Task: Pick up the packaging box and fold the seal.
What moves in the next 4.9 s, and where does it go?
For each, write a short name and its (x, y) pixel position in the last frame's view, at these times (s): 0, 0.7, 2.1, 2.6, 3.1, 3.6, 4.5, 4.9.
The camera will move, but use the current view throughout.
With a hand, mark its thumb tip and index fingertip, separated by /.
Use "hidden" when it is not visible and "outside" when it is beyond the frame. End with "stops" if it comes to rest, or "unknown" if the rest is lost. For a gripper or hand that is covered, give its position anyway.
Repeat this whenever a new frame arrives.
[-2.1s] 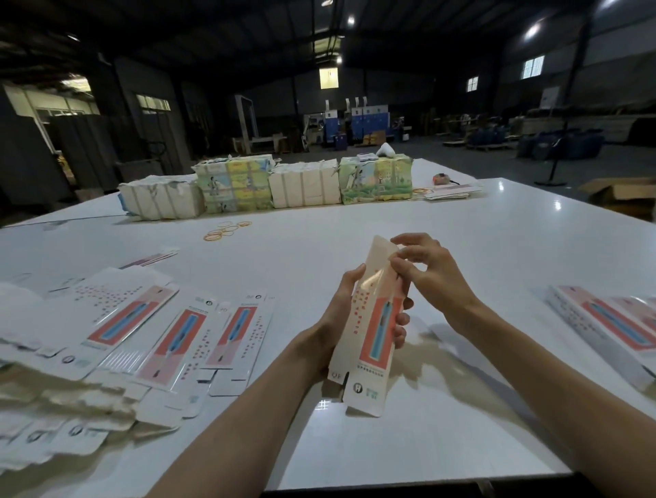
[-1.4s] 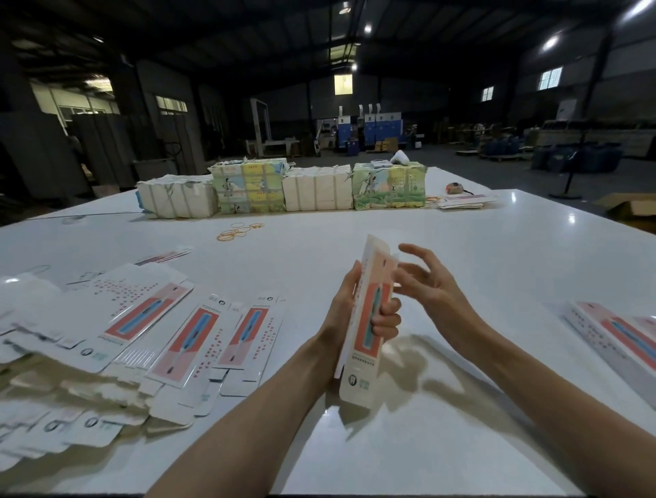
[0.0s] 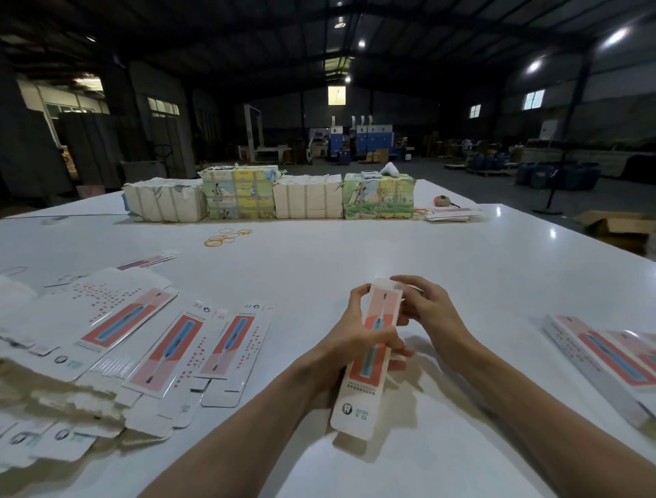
white and red toothbrush box: (370, 356) (365, 356) (360, 357) (372, 334) (463, 325) (591, 362) (587, 350) (587, 350)
white and red toothbrush box: (111, 323) (111, 323) (111, 323) (111, 323) (111, 323) (111, 323) (128, 317) (155, 307)
left hand: (408, 339)/(383, 288) (402, 341)/(382, 286) (396, 344)/(374, 283) (367, 289)/(348, 275) (381, 304)/(385, 298) (390, 339)/(404, 338) (161, 316)/(105, 279) (190, 275)/(158, 272)
right hand: (401, 281)/(391, 281) (402, 284)/(389, 284) (390, 294)/(385, 294) (378, 300)/(372, 277) (456, 347)/(464, 316) (554, 352)/(558, 318) (404, 329)/(393, 324) (398, 331)/(390, 326)

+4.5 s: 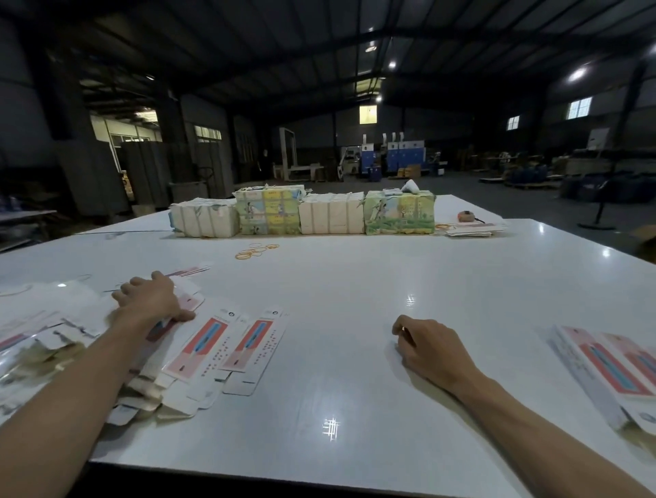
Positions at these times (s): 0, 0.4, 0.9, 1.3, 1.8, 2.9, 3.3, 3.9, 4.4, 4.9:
white and red toothbrush box: (167, 316) (188, 307) (365, 329) (364, 339) (371, 343) (356, 327) (365, 322) (365, 342) (370, 350) (370, 350)
left hand: (193, 317)/(151, 284) (217, 282)/(192, 278) (361, 278)/(392, 302) (352, 288)/(378, 315) (365, 287)/(398, 315) (350, 276)/(385, 300) (362, 278)/(361, 262) (394, 320)/(367, 283) (407, 330)/(384, 286) (404, 334)/(382, 282)
right hand: (407, 337)/(397, 333) (401, 339)/(394, 334) (406, 325)/(397, 324) (368, 291)/(368, 275) (391, 281)/(391, 288) (373, 291)/(379, 269) (377, 287)/(385, 263) (386, 283)/(379, 279) (399, 288)/(392, 286) (399, 279)/(389, 281)

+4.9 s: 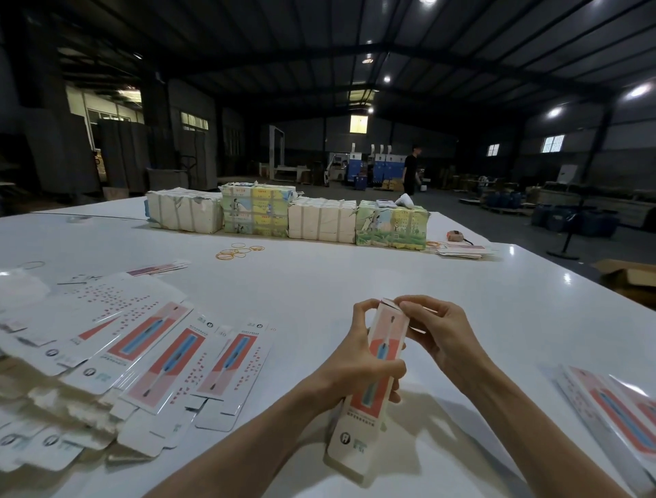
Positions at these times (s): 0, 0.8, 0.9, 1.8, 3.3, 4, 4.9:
white and red toothbrush box: (371, 383) (368, 384) (366, 383) (369, 360) (630, 433) stops
white and red toothbrush box: (131, 340) (131, 340) (131, 340) (131, 340) (131, 340) (117, 347) (349, 345)
left hand: (410, 367)/(387, 306) (407, 366)/(386, 303) (402, 361)/(379, 301) (365, 316)/(347, 298) (392, 335)/(376, 371) (160, 332)/(114, 307) (365, 331)/(367, 328)
right hand: (405, 302)/(395, 304) (404, 308)/(393, 303) (398, 308)/(390, 305) (362, 337)/(364, 319) (406, 347)/(407, 353) (394, 357)/(391, 366) (410, 330)/(401, 330)

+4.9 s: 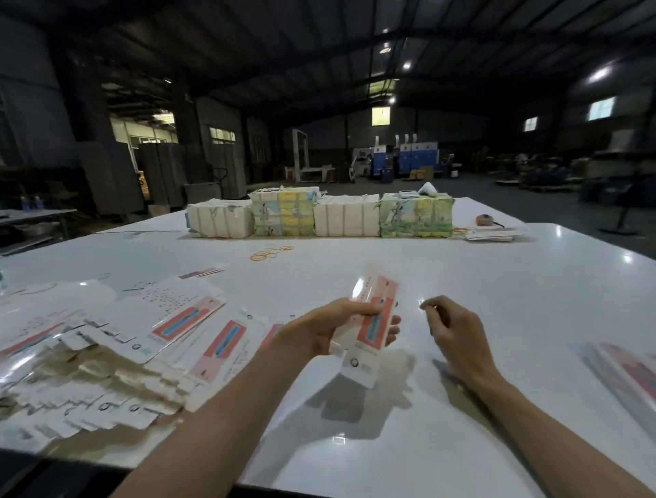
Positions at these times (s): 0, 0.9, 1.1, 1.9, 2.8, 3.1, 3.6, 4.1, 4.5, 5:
white and red toothbrush box: (369, 324) (397, 349) (398, 351) (403, 350) (395, 336) (398, 340) (392, 347) (394, 363) stops
left hand: (385, 313)/(388, 311) (391, 297)/(425, 331) (398, 302)/(429, 334) (405, 297)/(440, 341) (386, 289)/(421, 314) (386, 290)/(382, 267) (425, 328)/(394, 275) (439, 351)/(413, 293) (433, 354)/(413, 296) (429, 362)/(409, 292)
right hand: (430, 311)/(421, 311) (421, 302)/(418, 294) (425, 293)/(423, 296) (432, 284)/(424, 293) (413, 293)/(425, 268) (413, 296)/(420, 272) (399, 303)/(408, 274) (433, 292)/(427, 287) (433, 295)/(423, 293) (427, 299)/(425, 298)

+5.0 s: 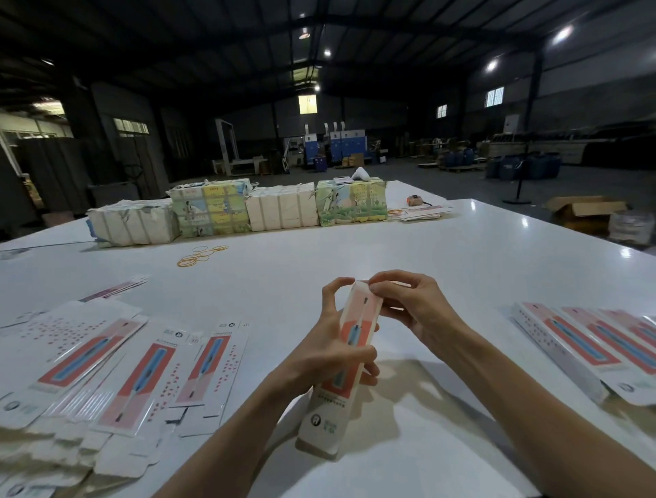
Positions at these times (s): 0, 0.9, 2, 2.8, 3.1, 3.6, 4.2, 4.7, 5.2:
white and red toothbrush box: (343, 366) (332, 367) (486, 332) (571, 347) stops
white and red toothbrush box: (74, 361) (74, 361) (74, 361) (74, 361) (74, 361) (74, 361) (70, 365) (269, 329) (356, 353)
left hand: (380, 351)/(353, 281) (376, 344)/(350, 283) (371, 339)/(386, 340) (369, 332)/(383, 336) (358, 321)/(369, 333) (159, 321)/(161, 309) (122, 351)/(68, 308) (294, 301)/(293, 296) (326, 291)/(368, 311)
right hand: (372, 286)/(369, 285) (361, 291)/(357, 290) (465, 334)/(465, 310) (430, 296)/(427, 284) (369, 311)/(369, 311) (376, 313)/(364, 315) (371, 317)/(361, 320) (368, 306)/(358, 306) (361, 291)/(357, 277)

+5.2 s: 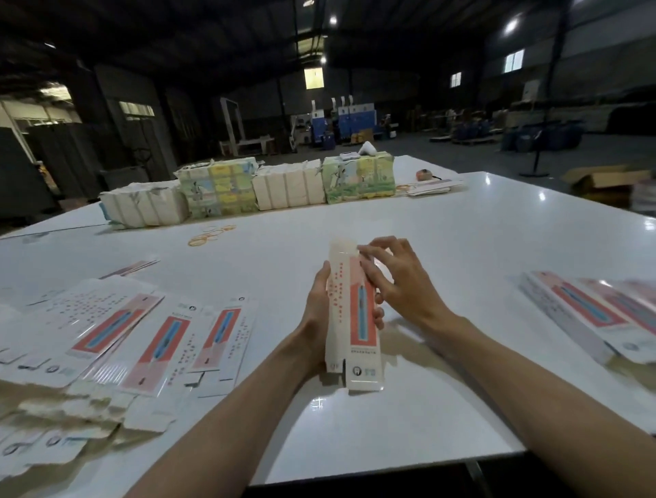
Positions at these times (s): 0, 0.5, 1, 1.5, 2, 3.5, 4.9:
white and red toothbrush box: (355, 315) (345, 319) (346, 315) (333, 306) (340, 305) (346, 323) (334, 330)
left hand: (331, 263)/(372, 282) (342, 263)/(376, 290) (346, 258)/(384, 297) (329, 255)/(365, 276) (371, 266)/(336, 232) (387, 313)/(356, 248) (380, 306)/(354, 258)
right hand: (365, 263)/(361, 249) (366, 262)/(368, 260) (374, 248)/(373, 255) (352, 261)/(357, 236) (358, 253)/(362, 228) (380, 250)/(372, 251) (364, 260)/(361, 259)

